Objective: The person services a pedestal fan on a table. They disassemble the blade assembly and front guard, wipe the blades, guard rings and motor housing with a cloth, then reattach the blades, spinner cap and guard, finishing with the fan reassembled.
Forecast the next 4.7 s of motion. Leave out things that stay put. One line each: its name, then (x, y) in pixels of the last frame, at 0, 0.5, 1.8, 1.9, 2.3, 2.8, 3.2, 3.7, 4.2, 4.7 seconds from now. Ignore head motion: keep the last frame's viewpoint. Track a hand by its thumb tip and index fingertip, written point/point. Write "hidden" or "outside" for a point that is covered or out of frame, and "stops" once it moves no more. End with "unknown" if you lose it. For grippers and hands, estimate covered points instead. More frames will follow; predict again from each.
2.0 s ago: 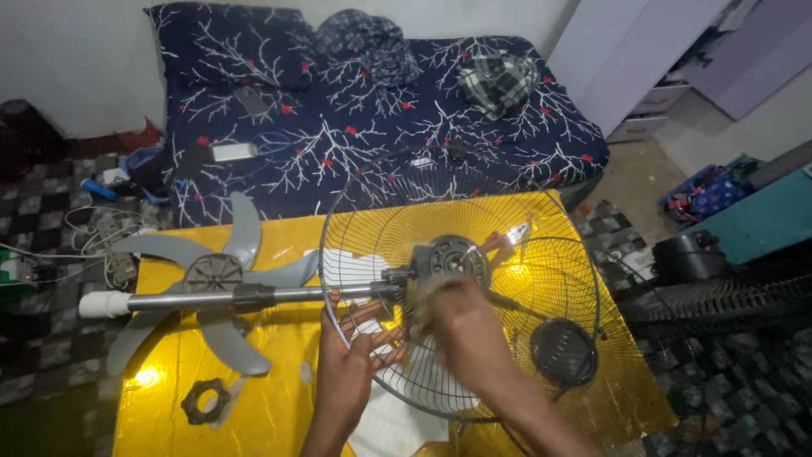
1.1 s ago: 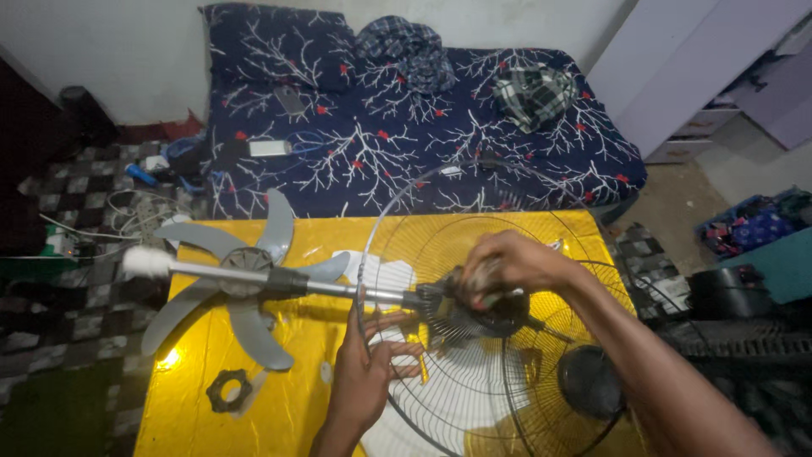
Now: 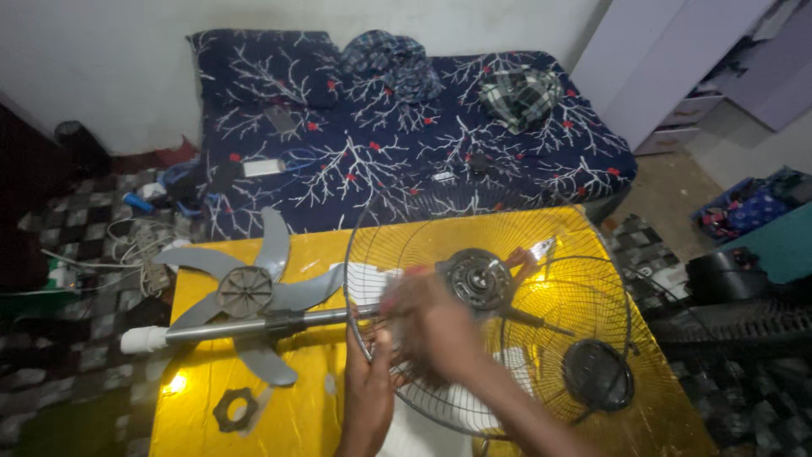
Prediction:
black wire fan guard with open ring hub: (478, 279) (458, 259) (322, 303) (334, 332) (348, 438) outside (347, 439) (327, 444) outside outside
brown and red cleaning cloth: (406, 311) (417, 335) outside outside outside (516, 445) outside outside outside outside
left hand: (382, 336)/(356, 310) (357, 341)/(324, 295) outside/(205, 445) outside outside outside outside outside outside outside
right hand: (412, 323)/(403, 293) (449, 375)/(437, 331) outside outside outside outside outside outside outside outside

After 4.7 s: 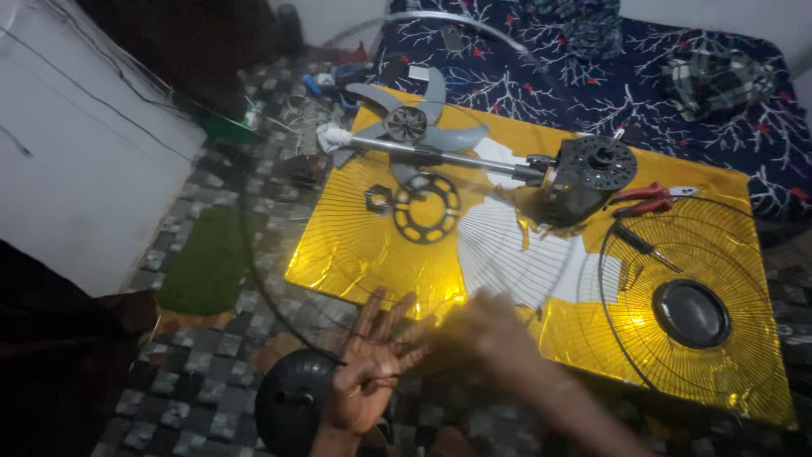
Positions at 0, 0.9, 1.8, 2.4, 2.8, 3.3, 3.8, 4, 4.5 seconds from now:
black wire fan guard with open ring hub: (426, 208) (450, 192) (438, 211) (431, 207) (430, 208) (416, 201) (400, 190) (417, 187) (417, 211)
brown and red cleaning cloth: (454, 330) (394, 323) (437, 306) (436, 296) (468, 287) (390, 327) (463, 296) (441, 308) (461, 331)
left hand: (384, 370)/(384, 290) (349, 297)/(373, 253) (400, 333)/(389, 277) (396, 363)/(367, 284) (385, 363)/(360, 285) (374, 354)/(353, 275) (313, 316)/(313, 250) (334, 316)/(347, 261) (380, 362)/(360, 284)
right hand: (465, 349)/(439, 327) (404, 360)/(395, 334) (418, 349)/(411, 325) (426, 316)/(423, 274) (469, 302)/(453, 279) (429, 369)/(409, 337) (497, 338)/(473, 305) (456, 353)/(453, 328) (494, 323)/(474, 314)

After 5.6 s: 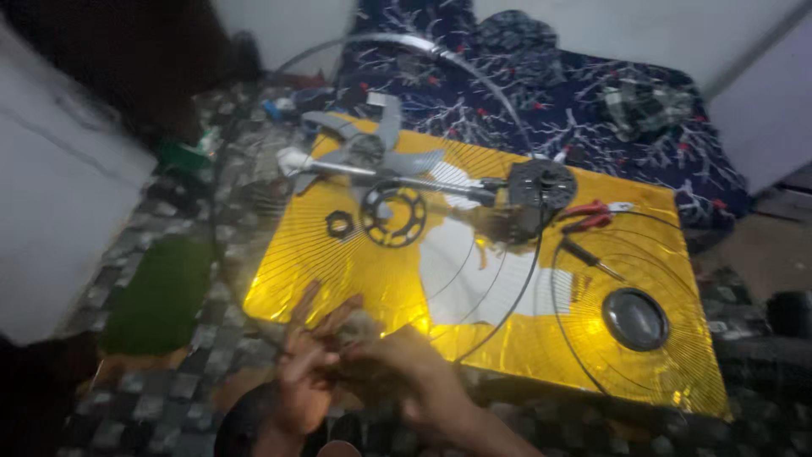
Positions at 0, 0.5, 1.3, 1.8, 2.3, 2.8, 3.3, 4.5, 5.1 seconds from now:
black wire fan guard with open ring hub: (393, 215) (398, 206) (386, 211) (380, 222) (387, 204) (369, 204) (418, 225) (371, 234) (369, 227)
brown and red cleaning cloth: (359, 340) (423, 310) (453, 305) (398, 332) (459, 261) (444, 296) (370, 370) (378, 368) (343, 336)
left hand: (328, 353)/(318, 276) (325, 345)/(320, 278) (219, 316)/(273, 268) (349, 360)/(341, 288) (338, 354)/(338, 275) (309, 341)/(313, 273) (307, 318)/(324, 270) (344, 372)/(329, 307) (339, 374)/(321, 301)
right hand: (398, 390)/(361, 355) (413, 342)/(401, 311) (463, 361)/(456, 334) (408, 388)/(393, 358) (475, 275)/(457, 248) (447, 312)/(426, 302) (384, 393)/(379, 373) (405, 386)/(387, 366) (364, 370)/(349, 349)

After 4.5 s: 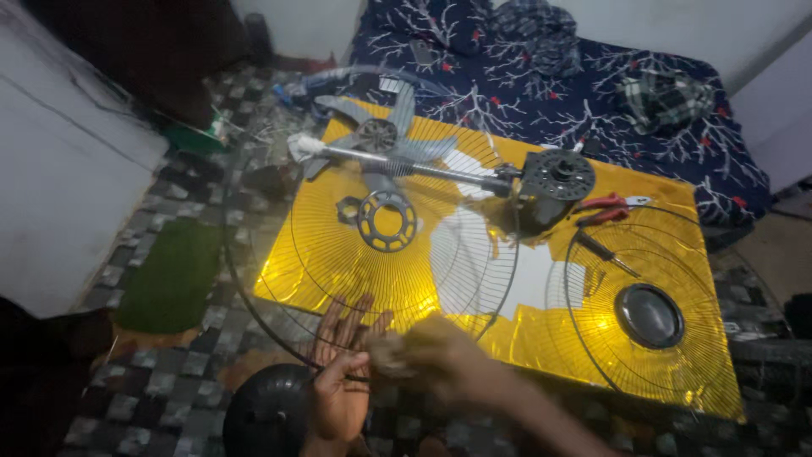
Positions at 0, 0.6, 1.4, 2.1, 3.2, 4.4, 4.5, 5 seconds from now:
black wire fan guard with open ring hub: (387, 222) (385, 215) (410, 226) (424, 239) (375, 252) (347, 256) stops
brown and red cleaning cloth: (391, 355) (357, 323) (421, 276) (298, 220) (370, 308) (618, 294) (631, 274) (582, 150)
left hand: (358, 358)/(343, 293) (352, 360)/(336, 287) (349, 377)/(343, 298) (318, 360)/(334, 290) (288, 341)/(303, 285) (302, 258)/(276, 248) unknown
right hand: (418, 374)/(400, 353) (376, 356)/(363, 336) (429, 279)/(431, 265) (301, 241)/(289, 227) (383, 307)/(386, 300) (636, 298)/(644, 273) (650, 281)/(657, 259) (594, 162)/(593, 146)

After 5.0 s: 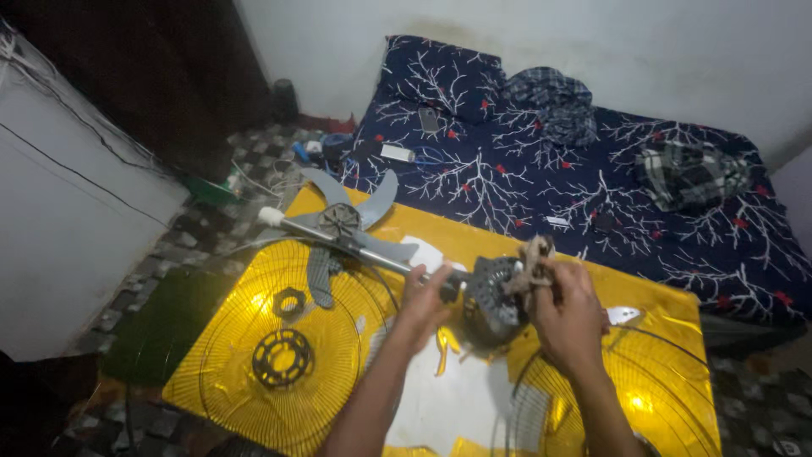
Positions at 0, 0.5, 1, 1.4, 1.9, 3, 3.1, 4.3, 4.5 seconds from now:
brown and red cleaning cloth: (532, 268) (562, 301) (538, 278) (542, 276) (545, 267) (544, 303) (544, 302) (547, 338) (558, 315)
fan motor housing with metal pole: (492, 298) (515, 305) (518, 308) stops
left hand: (449, 265)/(430, 266) (496, 285)/(460, 258) (516, 259)/(511, 240) (513, 254)/(506, 243) (519, 257)/(514, 245) (506, 262)/(493, 248) (505, 262)/(492, 249) (499, 274)/(486, 258) (503, 276)/(490, 259)
right hand: (545, 285)/(546, 264) (566, 312)/(565, 298) (548, 282)/(550, 259) (552, 282)/(564, 263) (542, 270)/(556, 258) (531, 323)/(555, 299) (535, 323)/(556, 297) (532, 351)/(556, 332) (516, 348)/(556, 315)

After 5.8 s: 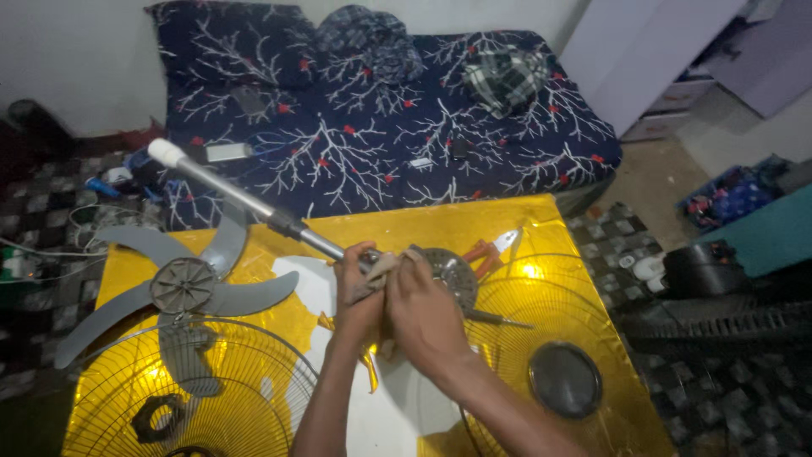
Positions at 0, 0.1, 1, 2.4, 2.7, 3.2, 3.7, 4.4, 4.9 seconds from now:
black wire fan guard with open ring hub: (190, 448) (190, 448) (190, 448) (201, 454) (177, 430) (406, 228) (405, 263) (428, 281) (430, 280)
brown and red cleaning cloth: (379, 274) (382, 282) (445, 302) (395, 406) (396, 413) (392, 423) stops
fan motor housing with metal pole: (444, 281) (444, 284) (426, 294) (414, 292) stops
left hand: (395, 269)/(372, 243) (390, 262)/(368, 247) (393, 247)/(378, 236) outside outside (224, 308)/(256, 302) (273, 320)/(293, 319) (234, 251)/(247, 278) (320, 227)/(308, 216)
right hand: (404, 308)/(402, 268) (411, 323)/(402, 278) (446, 313)/(450, 301) (380, 387)/(375, 359) (393, 398)/(394, 370) (669, 266)/(558, 242) (546, 311)/(525, 282) (566, 355)/(564, 324) (569, 337)/(568, 313)

